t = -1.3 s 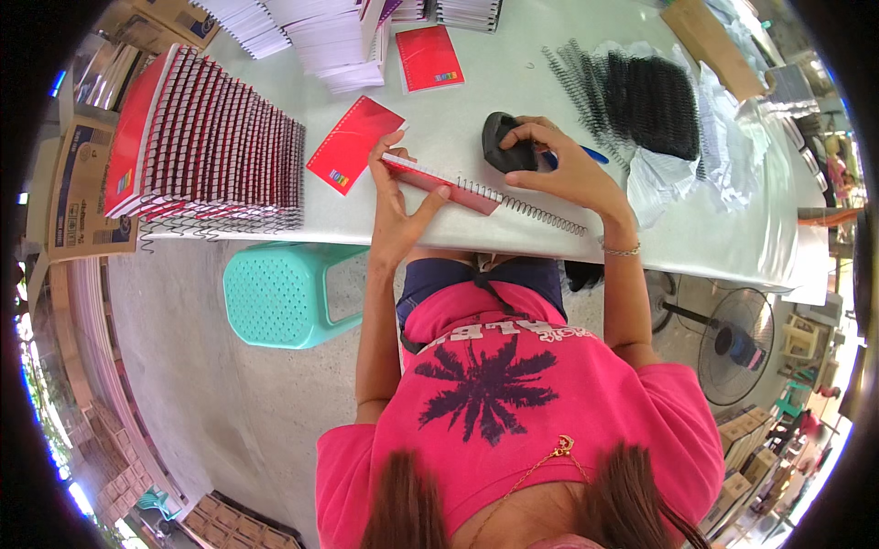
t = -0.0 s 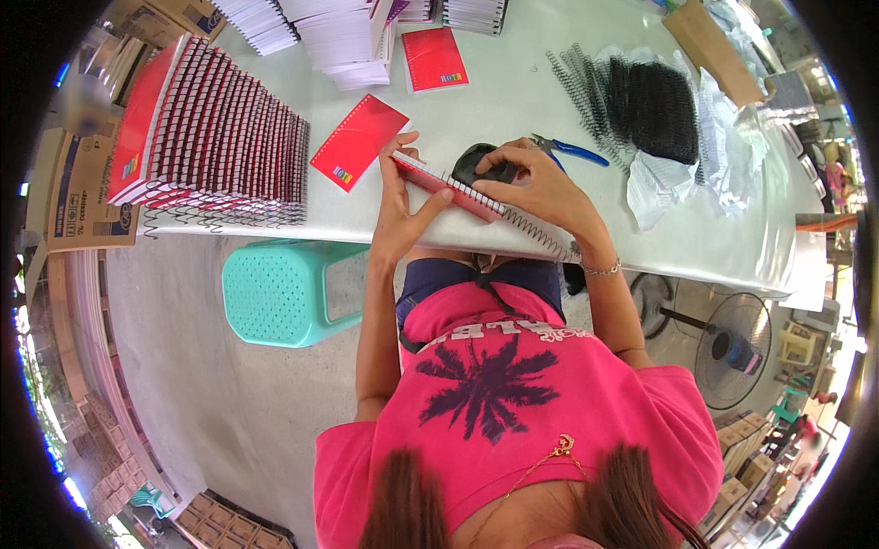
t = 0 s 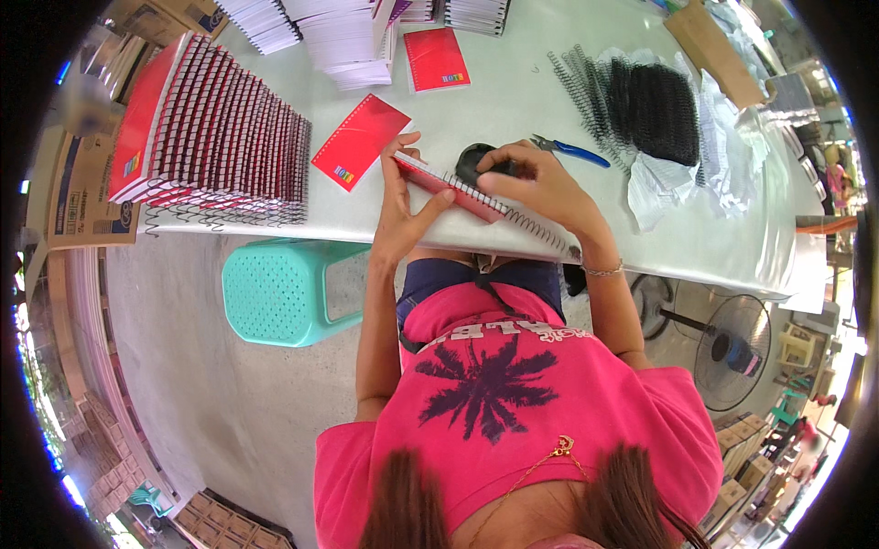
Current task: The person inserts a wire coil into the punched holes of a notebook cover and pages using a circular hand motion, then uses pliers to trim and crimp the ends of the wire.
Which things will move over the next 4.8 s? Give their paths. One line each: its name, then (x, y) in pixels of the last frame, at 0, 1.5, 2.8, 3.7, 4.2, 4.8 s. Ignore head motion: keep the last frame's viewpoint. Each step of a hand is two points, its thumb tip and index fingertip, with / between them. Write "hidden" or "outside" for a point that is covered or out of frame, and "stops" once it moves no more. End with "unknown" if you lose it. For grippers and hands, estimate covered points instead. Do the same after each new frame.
red spiral notebook: (449, 188) (408, 171) (460, 200) (452, 189) (446, 194) (446, 200)
black rubber pad: (483, 165) (468, 203) (483, 165) (499, 174) (490, 166) (474, 180)
black wire coil: (508, 214) (506, 173) (516, 214) (454, 171) (516, 203) (508, 214)
left hand: (455, 196)/(413, 135) (417, 177)/(391, 147) (452, 197)/(423, 162) (445, 177)/(416, 157) (435, 190)/(408, 165) (430, 201)/(415, 174)
right hand: (483, 186)/(485, 173) (478, 249)/(473, 210) (477, 191)/(487, 178) (497, 219)/(499, 180) (531, 161)/(488, 168) (482, 189)/(477, 184)

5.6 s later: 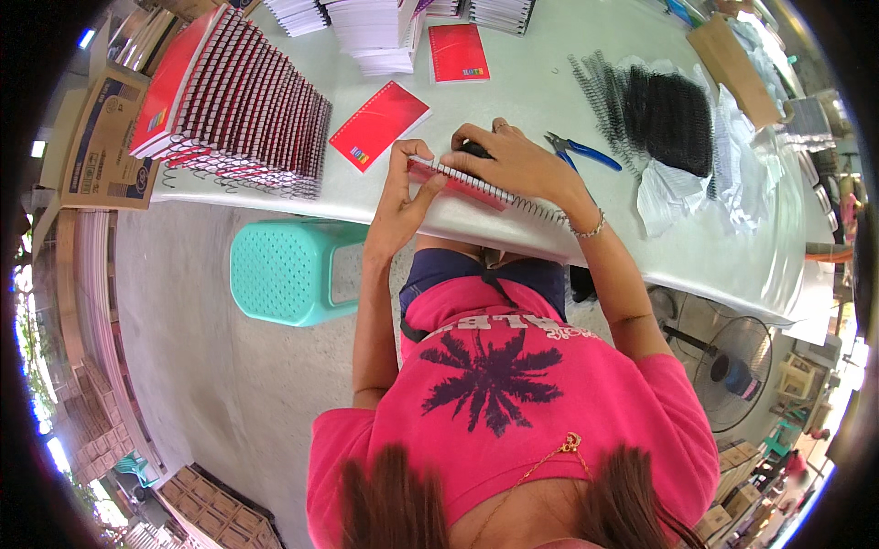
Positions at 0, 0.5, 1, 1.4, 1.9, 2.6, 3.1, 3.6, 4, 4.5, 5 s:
red spiral notebook: (460, 185) (455, 181) (456, 175) (468, 168) (492, 164) (493, 168) (498, 164) (495, 165) (489, 163) (491, 158) (164, 36)
black rubber pad: (475, 150) (463, 142) (448, 153) (492, 110) (472, 120) stops
blue-handled pliers: (577, 154) (577, 154) (577, 154) (577, 154) (578, 158) (512, 163) (483, 185) (476, 191) (472, 195) (488, 213) (579, 149)
black wire coil: (500, 194) (486, 186) (476, 177) (483, 152) (502, 145) (504, 139) (501, 136) (493, 137) (486, 134) (488, 134) (350, 75)
left hand: (442, 180)/(427, 153) (440, 177)/(420, 132) (440, 175)/(421, 127) (444, 163)/(430, 137) (459, 160)/(452, 156) (461, 166)/(458, 163) (457, 164)/(456, 157) (454, 167)/(452, 155) (446, 174)/(447, 154) (453, 172)/(447, 155) unknown
right hand: (455, 161)/(454, 145) (449, 148)/(450, 137) (443, 155)/(426, 135) (487, 113)/(485, 87) (570, 179)/(597, 146) (494, 196)/(521, 160) (475, 226)/(500, 173) (472, 232)/(493, 178) (470, 234)/(488, 184) (509, 208)/(482, 213) (572, 167)/(587, 140)

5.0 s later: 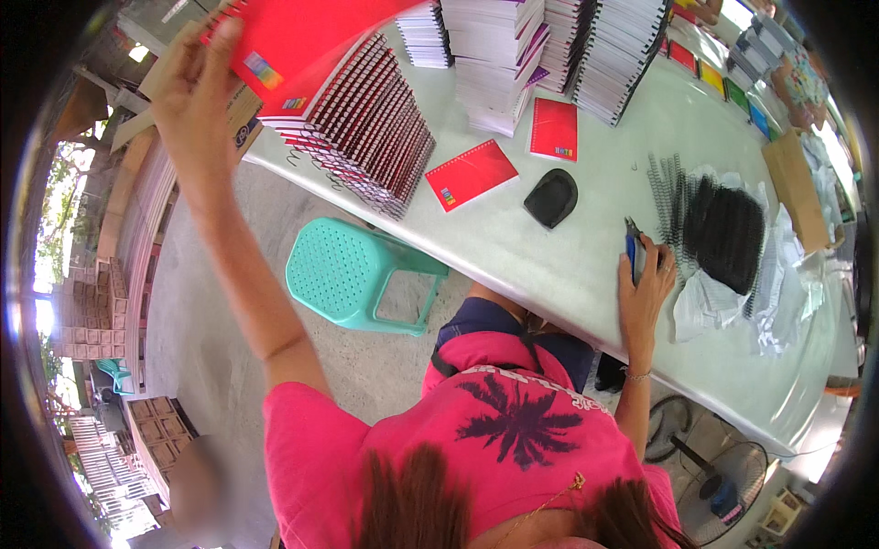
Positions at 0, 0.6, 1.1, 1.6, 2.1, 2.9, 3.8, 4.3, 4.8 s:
red spiral notebook: (305, 34) (273, 50) (309, 75) (302, 71) stops
red spiral notebook: (554, 129) (554, 129) (554, 129) (536, 123) (532, 123) (575, 222) (534, 250) stops
black wire coil: (456, 129) (297, 41) (334, 75) (324, 78) stops
black wire coil: hidden hidden hidden hidden hidden hidden (747, 273) (745, 276) (771, 260)
left hand: (214, 32)/(228, 25) outside (363, 23)/(380, 39) (459, 141)/(488, 116) (500, 201)/(502, 183) (551, 210)/(560, 182) (574, 276)/(546, 249) (569, 272)/(545, 251) (567, 272)/(548, 249)
right hand: (624, 259)/(643, 237) (614, 262)/(629, 241) (613, 205)/(615, 194) (522, 135)/(565, 109) (514, 134)/(566, 98) (751, 224)/(771, 219) (746, 261)/(754, 265) (746, 269)/(747, 270) (771, 273)/(772, 274)

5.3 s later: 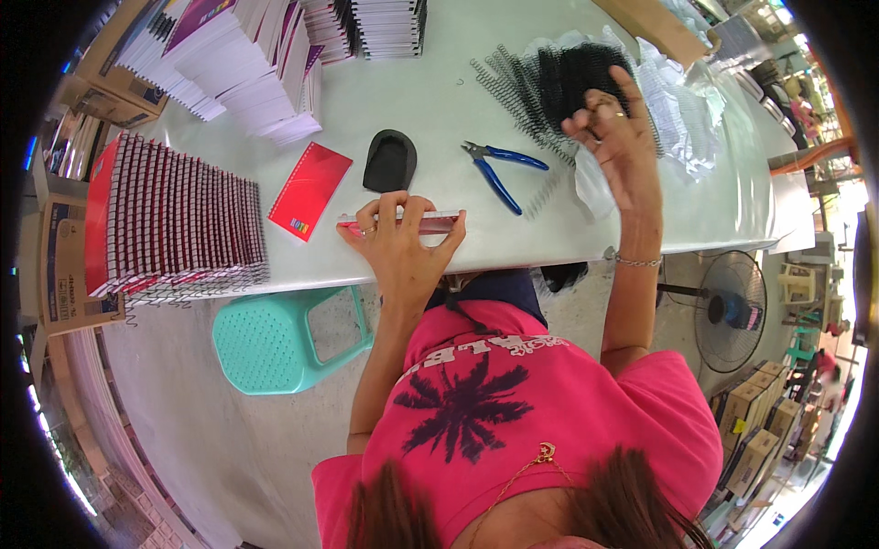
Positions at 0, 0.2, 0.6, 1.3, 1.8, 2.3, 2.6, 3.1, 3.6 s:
red spiral notebook: (401, 224) (400, 224) (400, 223) (399, 208) (372, 229) (378, 227) stops
black rubber pad: (390, 161) (390, 161) (390, 161) (390, 161) (391, 161) (431, 198) (439, 197) (435, 205) (419, 224)
black wire coil: (556, 172) (494, 192) (504, 204) (503, 180) (475, 228) (475, 234) (467, 231) (459, 236) (454, 255)
left hand: (455, 220)/(427, 214) (455, 219)/(427, 211) (453, 217)/(427, 208) (413, 205)/(371, 181) (399, 234)/(350, 212) (407, 231)/(343, 206) (406, 234)/(346, 207) (404, 233)/(349, 206) (398, 239)/(352, 207)
right hand: (597, 112)/(603, 75) (485, 199)/(478, 176) (473, 217)/(464, 203) (456, 188)/(455, 183) (399, 198)/(388, 153) (444, 215)/(431, 203) (441, 217)/(436, 203) (445, 218)/(437, 211) (444, 251)/(426, 229)

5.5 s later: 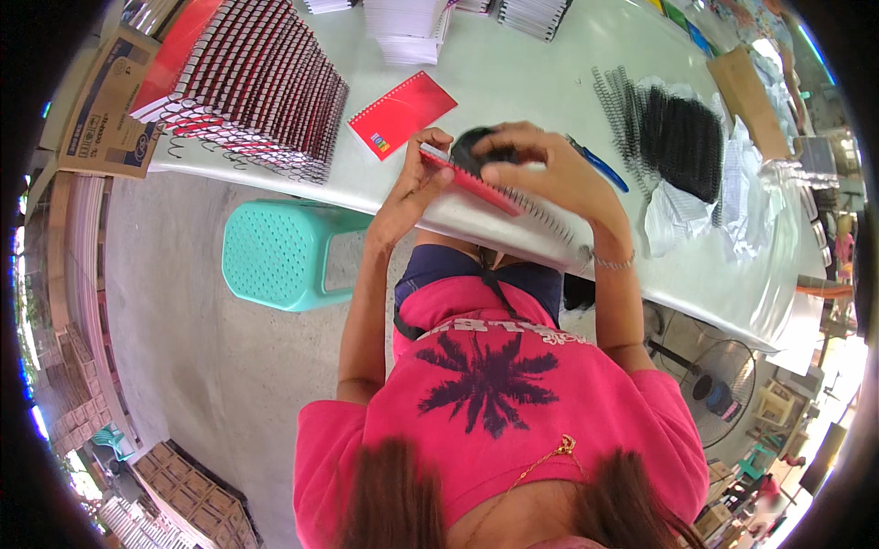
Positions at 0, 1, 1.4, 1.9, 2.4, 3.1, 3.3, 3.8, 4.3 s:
red spiral notebook: (471, 183) (485, 178) (478, 182) (486, 177) (485, 179) (494, 179) (498, 163) (505, 169) (507, 166)
black rubber pad: (481, 151) (504, 138) (491, 155) (491, 137) (486, 148) (506, 112) (512, 105) stops
blue-handled pliers: (595, 163) (595, 163) (595, 163) (595, 163) (595, 163) (595, 163) (595, 163) (587, 166) (499, 197)
black wire coil: (522, 202) (521, 175) (518, 190) (511, 172) (504, 175) (509, 167) (504, 143) (513, 152) (515, 144)
left hand: (453, 175)/(444, 138) (453, 161)/(448, 143) (451, 164)/(448, 145) (450, 163)/(443, 134) (454, 166)/(452, 126) (464, 161)/(462, 128) (471, 158)/(465, 136) (476, 160)/(468, 147) (470, 164)/(471, 148)
right hand: (486, 185)/(482, 157) (511, 150)/(494, 141) (494, 152)/(486, 146) (485, 140)/(476, 141) (487, 142)/(478, 143) (496, 130)/(506, 104) (536, 121)/(545, 90) (576, 181)/(607, 150) (488, 229)/(514, 175)

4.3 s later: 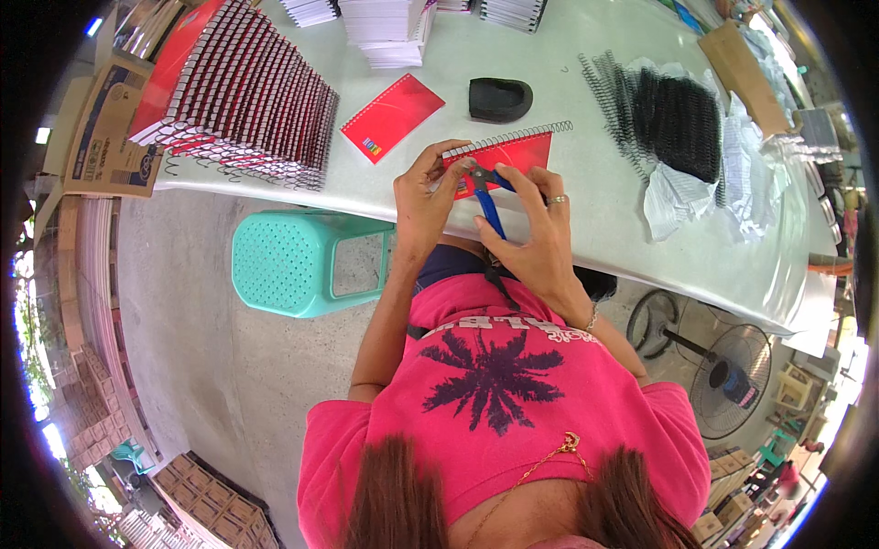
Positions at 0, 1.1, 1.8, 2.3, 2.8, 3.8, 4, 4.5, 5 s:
red spiral notebook: (500, 161) (464, 153) (168, 61) (180, 69) stops
red unbound notebook: (393, 118) (393, 118) (393, 118) (393, 118) (383, 121) (564, 46) (604, 21) (583, 23) (583, 23)
blue-handled pliers: (489, 191) (558, 169) (579, 143) (580, 145) (586, 157) stops
black wire coil: (507, 137) (459, 123) (197, 63) (200, 66) (194, 60) stops
left hand: (461, 161)/(461, 145) (426, 164)/(416, 149) (110, 95)/(116, 103) (134, 107)/(142, 121) (113, 130)/(95, 137) (346, 241)/(341, 241) (307, 228)/(305, 232) (268, 199)/(239, 183) (300, 180)/(278, 172)
right hand: (483, 223)/(503, 167) (543, 185)/(547, 156) (567, 163)/(585, 133) (569, 165)/(586, 135) (420, 122)/(411, 109) (569, 64)/(569, 48) (611, 36)/(616, 28) (456, 87)/(444, 76) (346, 108)/(325, 80)

